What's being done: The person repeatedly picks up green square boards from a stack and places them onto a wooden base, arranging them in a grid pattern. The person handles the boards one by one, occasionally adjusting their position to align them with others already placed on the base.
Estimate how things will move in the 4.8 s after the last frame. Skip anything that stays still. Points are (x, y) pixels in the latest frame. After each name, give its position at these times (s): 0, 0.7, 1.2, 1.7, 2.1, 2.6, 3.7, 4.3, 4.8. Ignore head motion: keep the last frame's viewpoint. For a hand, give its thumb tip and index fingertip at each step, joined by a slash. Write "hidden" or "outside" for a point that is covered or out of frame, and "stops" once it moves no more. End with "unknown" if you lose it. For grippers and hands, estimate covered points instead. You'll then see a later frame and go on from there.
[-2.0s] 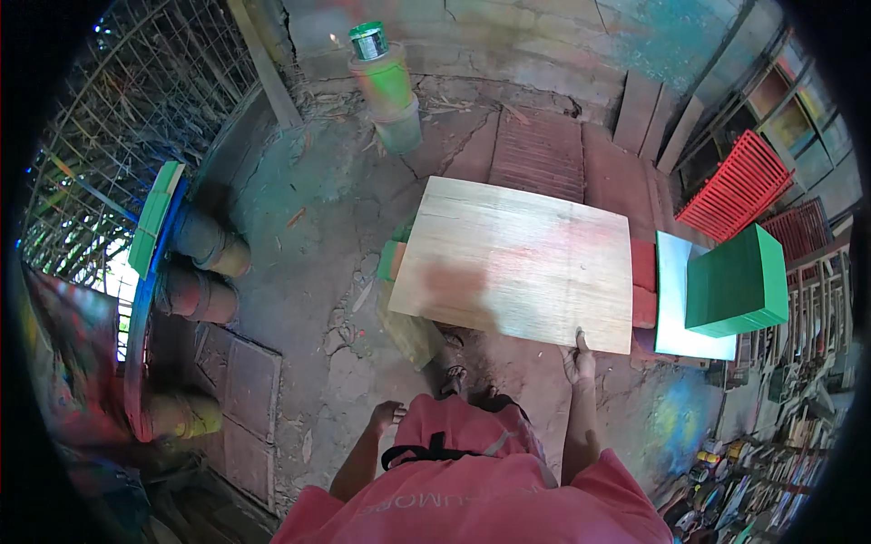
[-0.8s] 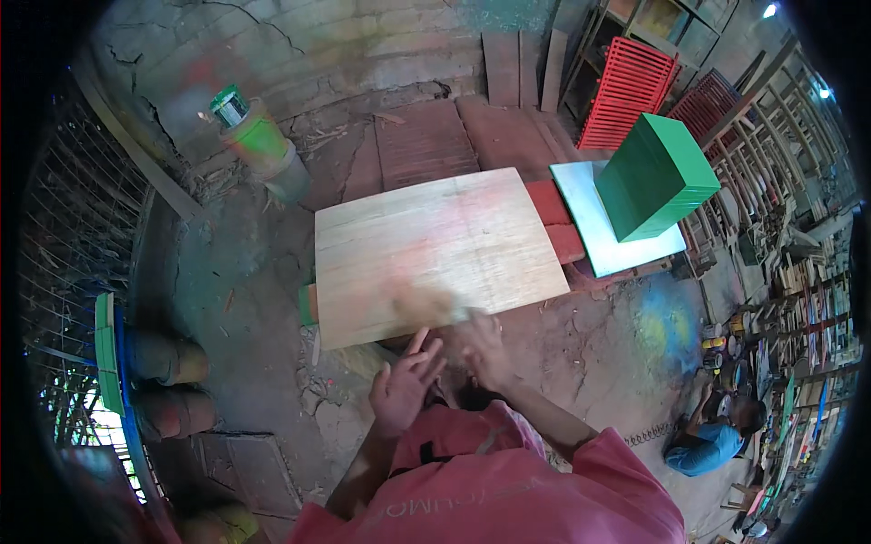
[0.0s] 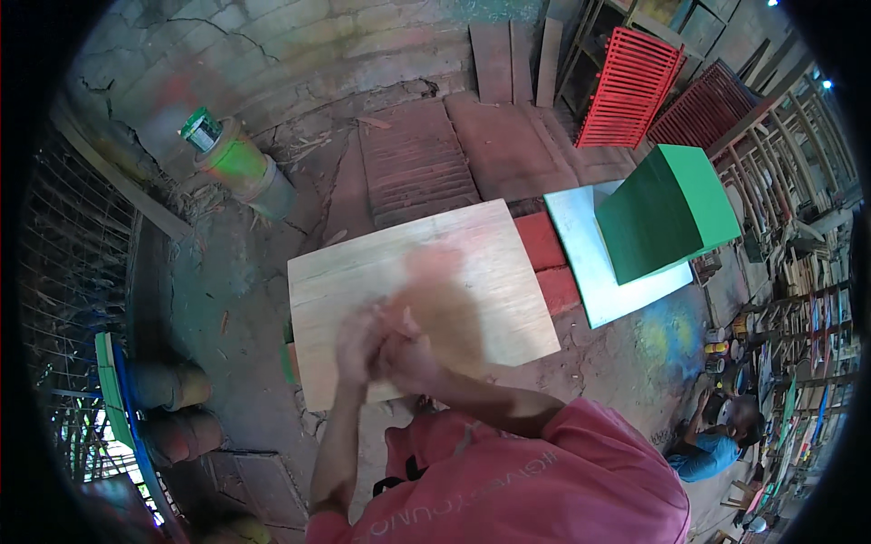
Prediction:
left hand: (377, 341)/(373, 319) (497, 297)/(500, 273) (596, 460)/(621, 395) (701, 443)/(713, 392) (712, 419)/(717, 369) (742, 409)/(742, 364) (642, 149)/(641, 141) (636, 146)/(639, 141) (627, 135)/(635, 137)
right hand: (390, 343)/(371, 333) (588, 389)/(560, 348) (593, 483)/(581, 438) (703, 432)/(717, 383) (736, 413)/(738, 370) (740, 389)/(740, 346) (740, 256)/(734, 241) stops

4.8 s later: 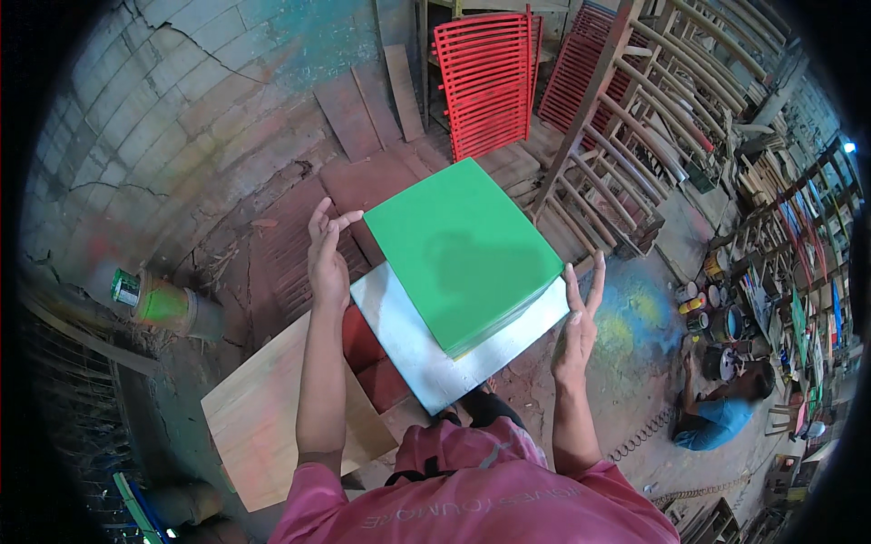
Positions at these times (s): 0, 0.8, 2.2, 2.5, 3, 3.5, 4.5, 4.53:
green square board: (463, 250) (469, 250) (466, 242) (450, 188) (415, 163) (324, 523) outside outside
left hand: (329, 225)/(353, 213) (327, 226)/(355, 226) (290, 367)/(305, 340) (314, 378)/(333, 355) (351, 424)/(366, 403) (365, 468)/(401, 438) outside/(261, 533) outside/(259, 534)
right hand: (577, 312)/(571, 268) (589, 304)/(581, 255) (529, 300)/(536, 328) (523, 172)/(535, 194) (411, 76)/(467, 53) outside/(197, 432) outside outside

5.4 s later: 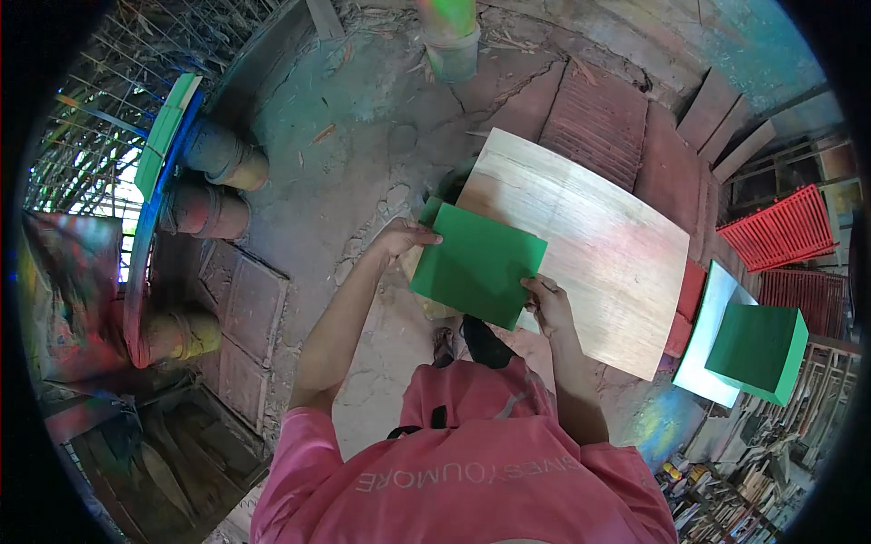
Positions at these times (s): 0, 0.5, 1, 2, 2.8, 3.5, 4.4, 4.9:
left hand: (439, 242)/(435, 239) (445, 231)/(439, 231) (443, 233)/(435, 231) (443, 229)/(437, 228) (443, 230)/(436, 222) (443, 232)/(434, 222) (444, 213)/(430, 211) (393, 198)/(358, 196)
right hand: (526, 281)/(526, 285) (526, 268)/(528, 271) (524, 268)/(526, 274) (529, 260)/(527, 276) (549, 251)/(547, 265) (556, 244)/(550, 263) (614, 308)/(605, 315) (613, 347)/(593, 350)

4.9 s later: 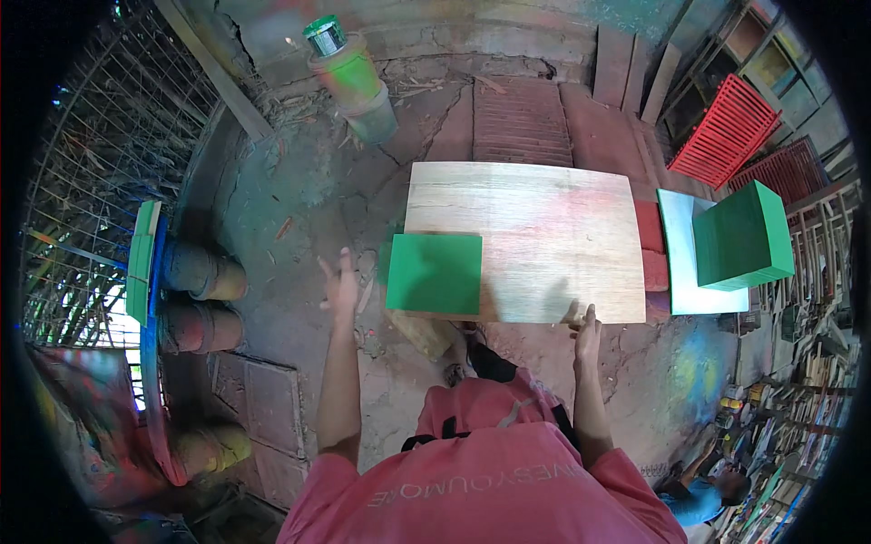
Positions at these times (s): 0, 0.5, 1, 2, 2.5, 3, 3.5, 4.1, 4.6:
left hand: (346, 253)/(320, 263) (398, 437)/(394, 440) (449, 392)/(440, 402) (733, 176)/(731, 172) (736, 166)/(732, 163) (739, 168)/(736, 167) (737, 167)/(732, 167) (732, 163)/(727, 162) (712, 185)/(707, 184)
right hand: (592, 306)/(579, 319) (551, 440)/(557, 446) (597, 406)/(592, 418) (791, 282)/(792, 280) (788, 275)/(789, 275) (789, 275)/(790, 276) (789, 276)/(791, 277) (788, 280)/(783, 277) (799, 282)/(786, 289)

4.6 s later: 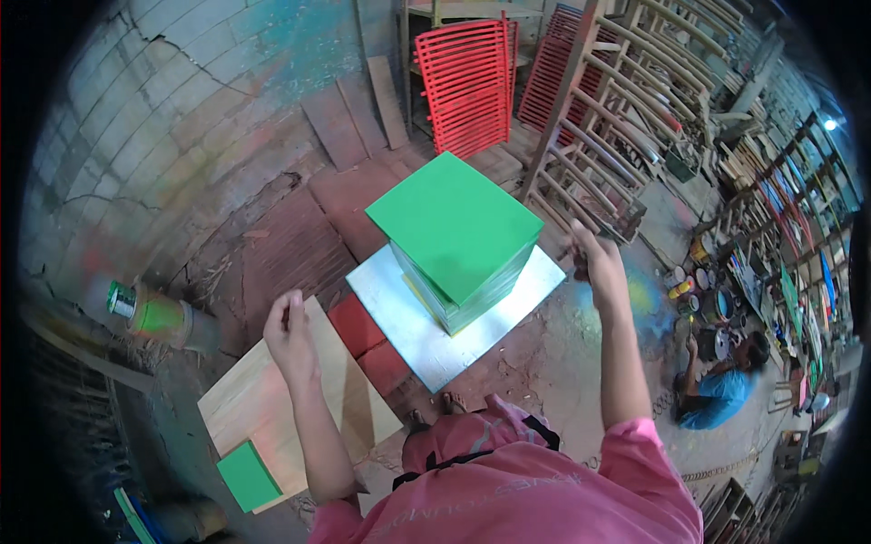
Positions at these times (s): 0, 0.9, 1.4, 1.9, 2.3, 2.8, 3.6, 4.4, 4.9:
green square board: (453, 226) (456, 215) (441, 207) (432, 205) (439, 203) (435, 198) (189, 430) (217, 439) (211, 417)
left hand: (296, 297)/(301, 293) (296, 368)/(301, 364) (358, 270)/(352, 263) (392, 161)/(401, 101) (421, 150)/(491, 96) (419, 150)/(469, 100) (161, 395)/(143, 329) outside/(178, 521) outside
right hand: (573, 225)/(564, 249) (530, 201)/(540, 207) (513, 176)/(524, 180) (499, 165)/(515, 174) (487, 164)/(504, 170) (491, 159)/(514, 164) (226, 391)/(214, 371) (229, 402)/(230, 403) (219, 386)/(221, 386)

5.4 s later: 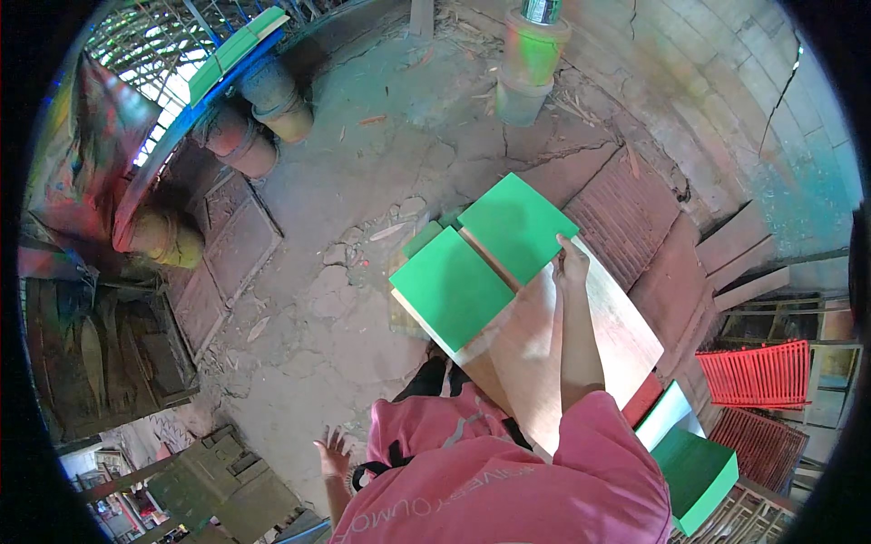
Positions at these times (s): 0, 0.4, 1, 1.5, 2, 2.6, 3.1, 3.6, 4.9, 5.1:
left hand: (313, 441)/(328, 427) (320, 435)/(333, 422) (322, 436)/(334, 423) (319, 426)/(326, 417) (312, 420)/(305, 422) (306, 402)/(299, 403) (352, 387)/(357, 392) (405, 386)/(398, 392) (738, 433)/(736, 428) (738, 434)/(738, 429)
right hand: (559, 237)/(557, 240) (555, 236)/(556, 242) (582, 236)/(560, 239) (602, 239)/(556, 243) (602, 241)/(563, 249) (621, 279)/(629, 295) (511, 468)/(507, 478) (559, 517)/(555, 534) (684, 536)/(684, 535) (685, 535)/(687, 534)

